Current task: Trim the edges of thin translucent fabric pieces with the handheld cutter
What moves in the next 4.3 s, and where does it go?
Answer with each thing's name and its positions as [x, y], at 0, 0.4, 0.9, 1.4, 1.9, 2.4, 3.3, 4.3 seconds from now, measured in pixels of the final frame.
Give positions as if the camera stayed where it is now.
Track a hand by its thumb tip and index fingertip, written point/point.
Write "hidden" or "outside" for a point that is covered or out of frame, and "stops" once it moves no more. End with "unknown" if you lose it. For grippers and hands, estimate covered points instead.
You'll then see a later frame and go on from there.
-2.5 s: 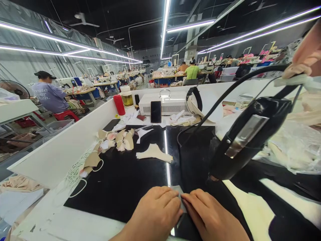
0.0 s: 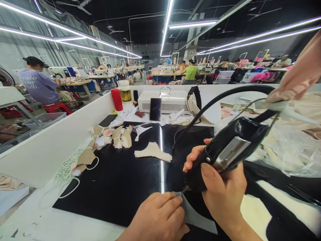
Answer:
black handheld electric cutter: [227, 153] [224, 152] [220, 152] [218, 150] [302, 184] [312, 189] [314, 191] [308, 189]
translucent T-shaped fabric piece: [192, 214] [191, 214] [191, 214] [190, 214] [191, 213] [192, 212] [206, 219] [207, 221]
left hand: [192, 223]/[182, 212] [191, 221]/[182, 212] [192, 223]/[182, 211] [192, 225]/[182, 212] [191, 231]/[186, 213] [190, 227]/[187, 211] outside/[208, 222] outside/[210, 224]
right hand: [200, 160]/[207, 152] [196, 157]/[203, 148] [194, 156]/[199, 146] [193, 158]/[199, 148] [254, 188]/[258, 166] [263, 195]/[265, 170] [262, 194]/[264, 183] [257, 188]/[262, 181]

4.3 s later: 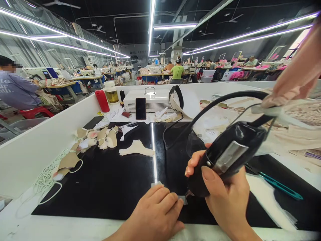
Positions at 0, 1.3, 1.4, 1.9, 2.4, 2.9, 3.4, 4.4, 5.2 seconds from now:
black handheld electric cutter: [227, 158] [195, 161] [185, 160] [170, 156] [173, 156] [173, 155] [173, 156] [157, 150] [158, 154]
translucent T-shaped fabric piece: [180, 199] [152, 191] [149, 194] [143, 199] [144, 197] [143, 196] [143, 195] [143, 196] [141, 198]
left hand: [188, 221]/[182, 202] [135, 211]/[139, 192] [134, 210]/[138, 194] [136, 200]/[140, 197] [138, 208]/[141, 199] [136, 210]/[138, 197] [137, 212]/[140, 198] [139, 210]/[140, 197] [129, 204]/[136, 196]
right hand: [202, 163]/[206, 158] [168, 173]/[177, 165] [159, 173]/[167, 163] [146, 169]/[156, 157] [148, 168]/[159, 154] [147, 168]/[157, 160] [148, 168]/[158, 155] [134, 160]/[147, 150] [137, 164]/[147, 151]

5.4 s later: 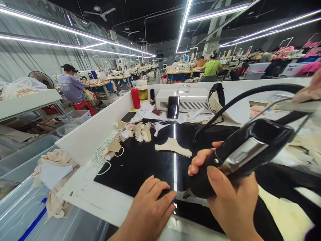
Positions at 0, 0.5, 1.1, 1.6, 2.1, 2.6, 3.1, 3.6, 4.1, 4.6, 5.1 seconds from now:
black handheld electric cutter: [239, 157] [279, 160] [261, 155] [252, 153] [251, 158] [251, 167] [242, 172] [279, 162] [303, 164] [298, 163] [260, 159]
translucent T-shaped fabric piece: [184, 197] [197, 202] [198, 201] [194, 199] [193, 202] [189, 206] [183, 208] [193, 187] [193, 181] [186, 189] [184, 191]
left hand: [174, 202]/[178, 194] [185, 201]/[188, 197] [192, 228]/[200, 191] [189, 227]/[197, 189] [189, 229]/[201, 189] [189, 228]/[200, 188] [183, 215]/[199, 194] [184, 210]/[185, 199] [171, 166]/[175, 168] [186, 186]/[191, 180] [189, 231]/[205, 194]
right hand: [204, 163]/[214, 150] [236, 164]/[245, 152] [222, 159]/[230, 148] [215, 157]/[227, 145] [213, 161]/[222, 150] [216, 173]/[220, 156] [209, 178]/[212, 168] [235, 168]/[242, 151] [254, 165]/[263, 153] [254, 165]/[256, 158] [218, 162]/[232, 154]

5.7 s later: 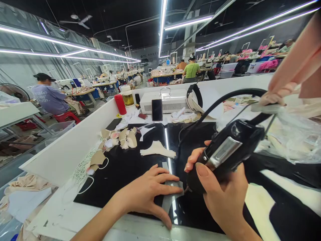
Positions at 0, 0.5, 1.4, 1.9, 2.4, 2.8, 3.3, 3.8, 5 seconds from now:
black handheld electric cutter: [225, 155] [221, 156] [207, 162] [209, 169] [209, 175] [221, 166] [253, 166] [256, 159] [229, 153]
translucent T-shaped fabric piece: [170, 195] [168, 195] [167, 198] [167, 200] [167, 203] [174, 194] [181, 191] [182, 197] [184, 189]
left hand: [175, 231]/[187, 194] [174, 233]/[186, 195] [174, 233]/[185, 197] [175, 235]/[176, 203] [171, 231]/[177, 202] [174, 213]/[181, 187] [172, 203]/[174, 194] [176, 206]/[178, 204] [180, 212]/[185, 203]
right hand: [193, 159]/[206, 153] [189, 161]/[202, 151] [179, 167]/[190, 154] [179, 177]/[189, 158] [179, 186]/[188, 166] [192, 176]/[199, 159] [217, 172]/[222, 157] [221, 164]/[231, 150] [201, 161]/[211, 148]

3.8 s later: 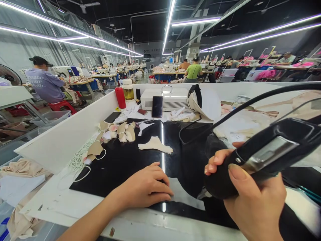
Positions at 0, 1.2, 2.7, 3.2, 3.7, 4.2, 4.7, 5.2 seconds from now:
black handheld electric cutter: [261, 157] [235, 151] [221, 164] [258, 153] [254, 155] [257, 154] [254, 154] [266, 154]
translucent T-shaped fabric piece: [179, 191] [181, 184] [170, 196] [181, 189] [184, 186] stops
left hand: [172, 200]/[173, 198] [175, 205]/[181, 197] [181, 217]/[177, 199] [179, 213]/[181, 195] [182, 217]/[189, 193] [182, 216]/[188, 193] stops
right hand: [225, 161]/[234, 149] [204, 156]/[215, 145] [189, 171]/[197, 155] [219, 155]/[231, 145] [215, 157]/[227, 151] [216, 153]/[227, 150] [221, 152]/[231, 149] [228, 151]/[239, 153]

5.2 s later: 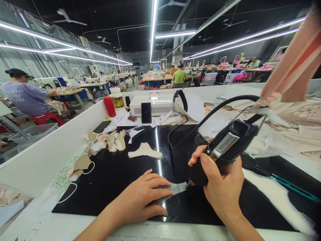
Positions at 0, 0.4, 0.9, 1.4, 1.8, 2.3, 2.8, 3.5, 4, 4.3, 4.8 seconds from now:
black handheld electric cutter: [223, 151] [218, 146] [213, 133] stops
translucent T-shaped fabric piece: [174, 189] [164, 190] [162, 190] [147, 173] [146, 149] [146, 150] stops
translucent T-shaped fabric piece: hidden hidden hidden hidden hidden hidden [223, 188] [223, 187] [267, 191] [275, 188] [285, 192]
left hand: [169, 219]/[176, 196] [157, 184]/[161, 174] [158, 184]/[159, 184] [146, 167]/[145, 165] [142, 147]/[143, 138] [145, 148]/[145, 142] [138, 150]/[142, 146] [206, 204]/[208, 187] [217, 213]/[209, 183] [210, 211]/[215, 198] [212, 190]/[215, 211]
right hand: [200, 151]/[209, 152] [194, 148]/[205, 144] [191, 177]/[186, 176] [156, 165]/[156, 171] [151, 148]/[150, 149] [150, 150]/[152, 151] [155, 180]/[151, 183] [231, 189]/[223, 178] [288, 197]/[275, 188] [302, 197]/[298, 192] [242, 205]/[230, 203]

